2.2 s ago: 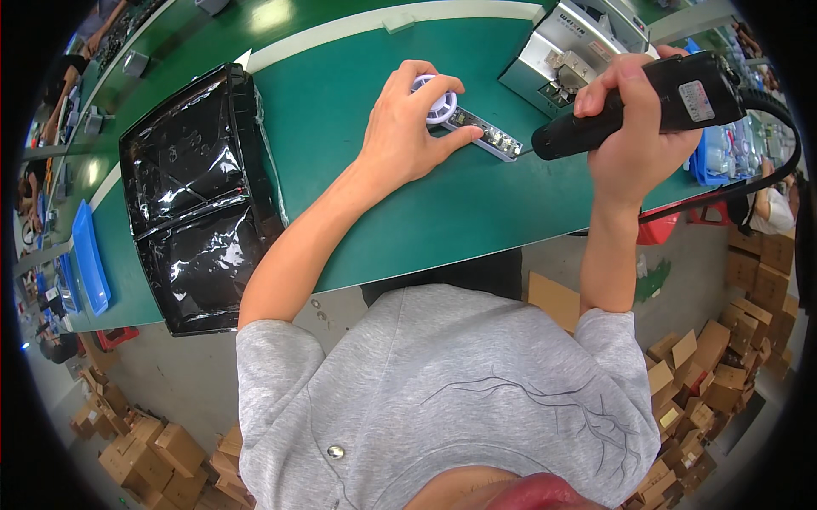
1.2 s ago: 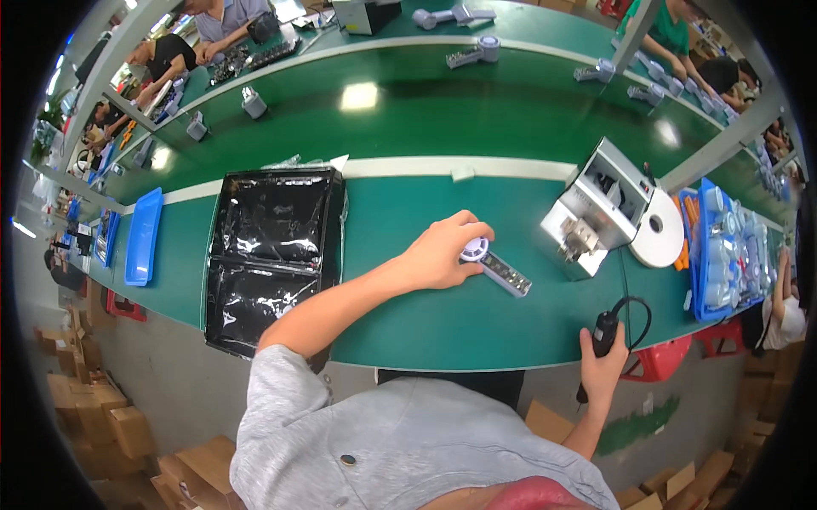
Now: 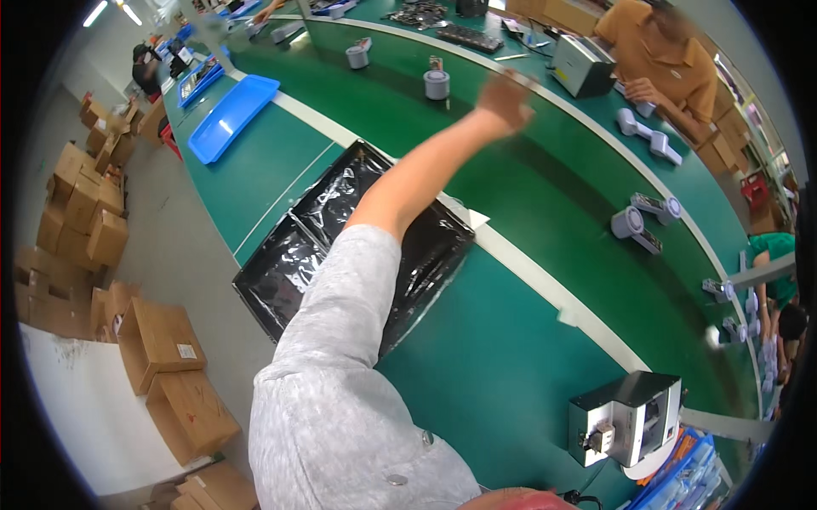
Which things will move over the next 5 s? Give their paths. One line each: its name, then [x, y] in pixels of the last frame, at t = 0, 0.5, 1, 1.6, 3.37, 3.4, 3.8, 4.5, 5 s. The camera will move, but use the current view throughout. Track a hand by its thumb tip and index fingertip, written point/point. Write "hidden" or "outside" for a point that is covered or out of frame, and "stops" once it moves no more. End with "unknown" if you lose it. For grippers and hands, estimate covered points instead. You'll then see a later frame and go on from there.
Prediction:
lavender handheld fan: [437, 80] [444, 79] [519, 336] [507, 447] [539, 424] [540, 423] [541, 424] [538, 416] [537, 414]
left hand: [533, 117]/[532, 82] [462, 90]/[440, 69] [489, 308]/[519, 276] [504, 423]/[531, 406] [528, 409]/[550, 405] [529, 408]/[553, 404] [518, 409]/[547, 407] [503, 395]/[523, 395] [501, 389]/[519, 391]
right hand: [552, 490]/[558, 499] [546, 493]/[559, 500] [562, 477]/[575, 481] [564, 473]/[579, 472] [556, 484]/[561, 489] stops

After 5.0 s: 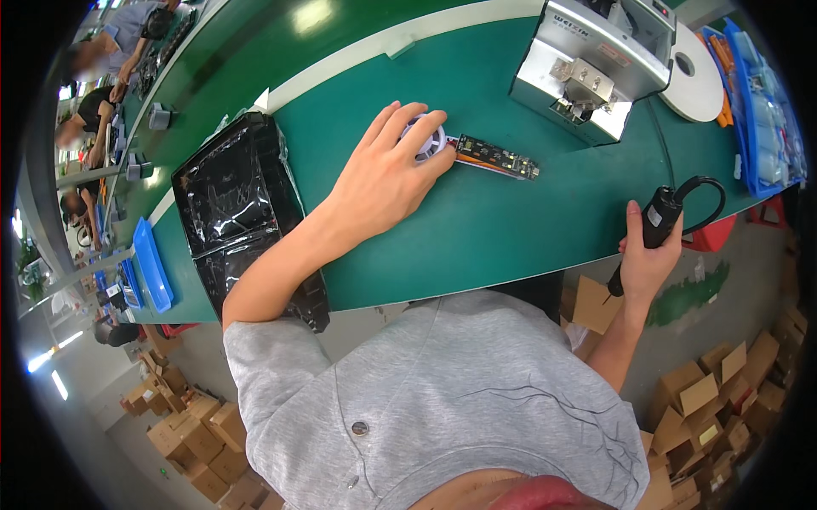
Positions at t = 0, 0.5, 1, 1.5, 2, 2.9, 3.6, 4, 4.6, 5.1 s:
left hand: [429, 170]/[444, 151] [443, 196]/[452, 156] [455, 200]/[449, 154] [433, 173]/[445, 151] [469, 157]/[472, 132] [439, 189]/[439, 166] [435, 182]/[448, 152] [433, 196]/[454, 154] [446, 199]/[448, 152] [442, 188]/[450, 153]

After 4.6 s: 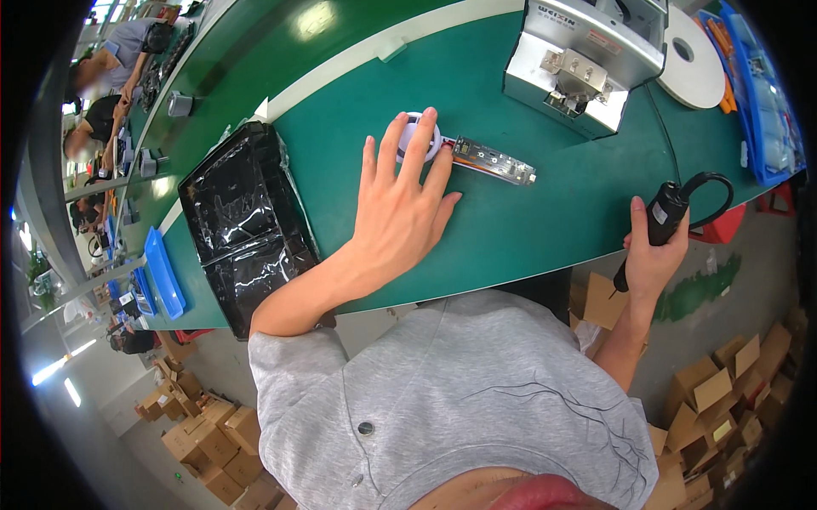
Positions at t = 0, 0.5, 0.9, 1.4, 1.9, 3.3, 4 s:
left hand: [446, 200]/[446, 153] [441, 190]/[447, 154] [440, 190]/[448, 155] [435, 188]/[446, 153] [437, 186]/[448, 151] [456, 180]/[460, 152] [439, 172]/[445, 145]

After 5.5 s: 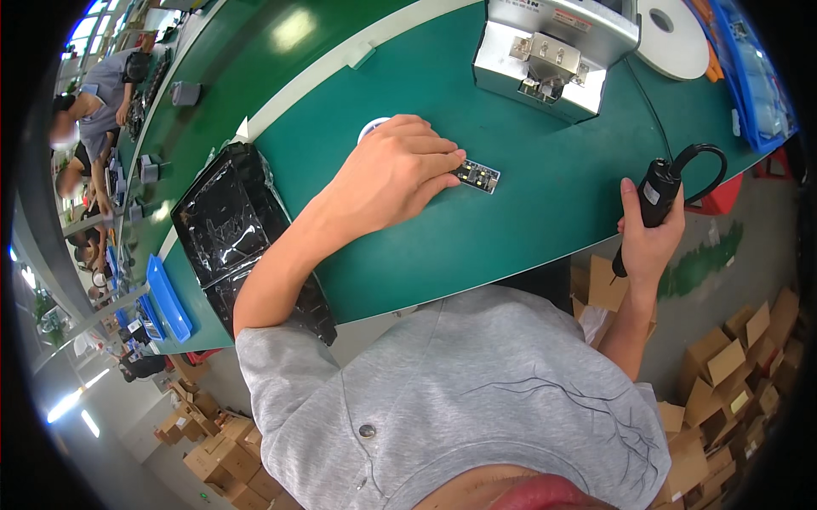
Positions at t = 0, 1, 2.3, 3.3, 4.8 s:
black electric screwdriver: [652, 204] [600, 3] [576, 63] outside hidden
lavender handheld fan: [440, 163] [456, 150] [454, 153] [436, 148] [457, 126]
left hand: [454, 182]/[459, 158] [464, 160]/[458, 140] [461, 163]/[457, 144] [435, 155]/[393, 92] [482, 138]/[444, 70]

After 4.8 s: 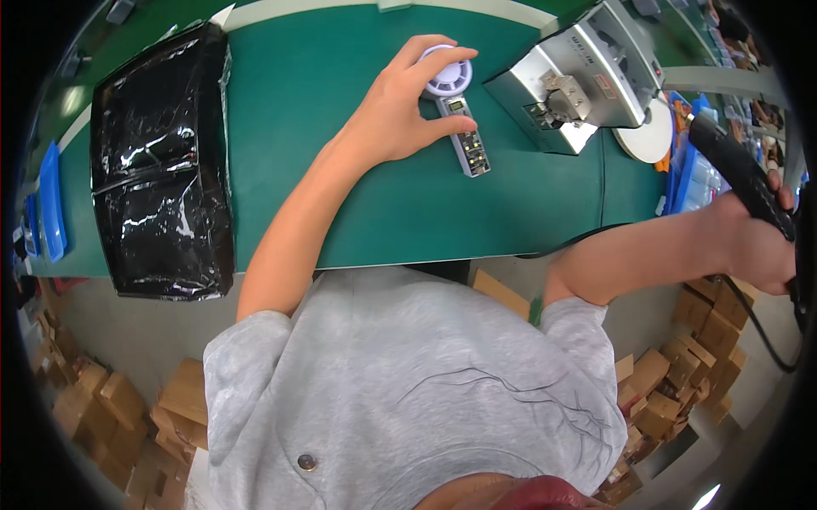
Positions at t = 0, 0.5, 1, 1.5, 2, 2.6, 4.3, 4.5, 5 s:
black electric screwdriver: [753, 185] [718, 115] [707, 111] [667, 103] [620, 46] [606, 40] [609, 53] [603, 47] [604, 48]

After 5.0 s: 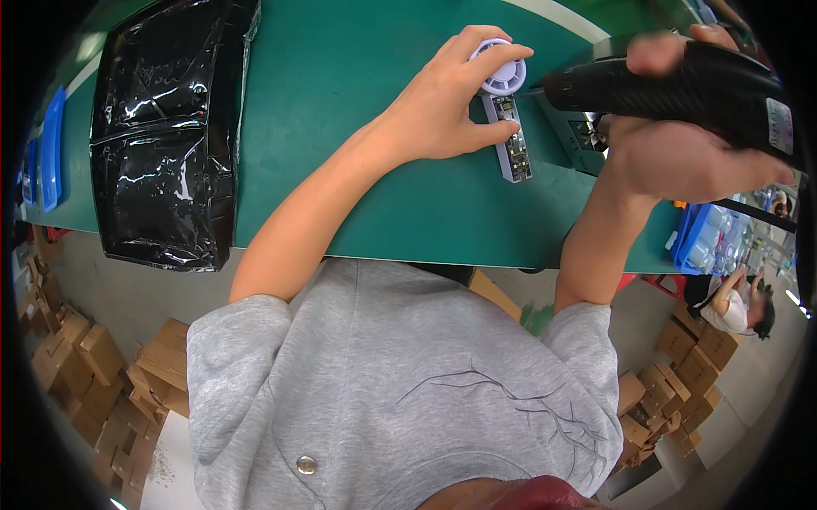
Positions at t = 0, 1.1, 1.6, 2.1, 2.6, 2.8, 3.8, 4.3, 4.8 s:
black electric screwdriver: [677, 89] [678, 93] [673, 96] [744, 176] [714, 136] [710, 142] [665, 88] [692, 119] [701, 125]
left hand: [508, 127]/[532, 61] [511, 128]/[532, 61] [510, 128]/[534, 61] [504, 125]/[530, 58] [508, 125]/[530, 57] [512, 128]/[534, 57] [511, 126]/[535, 61] [514, 119]/[511, 96] [515, 116]/[507, 100]
right hand: [769, 214]/[700, 32] [773, 213]/[716, 35] [770, 199]/[683, 16] unknown

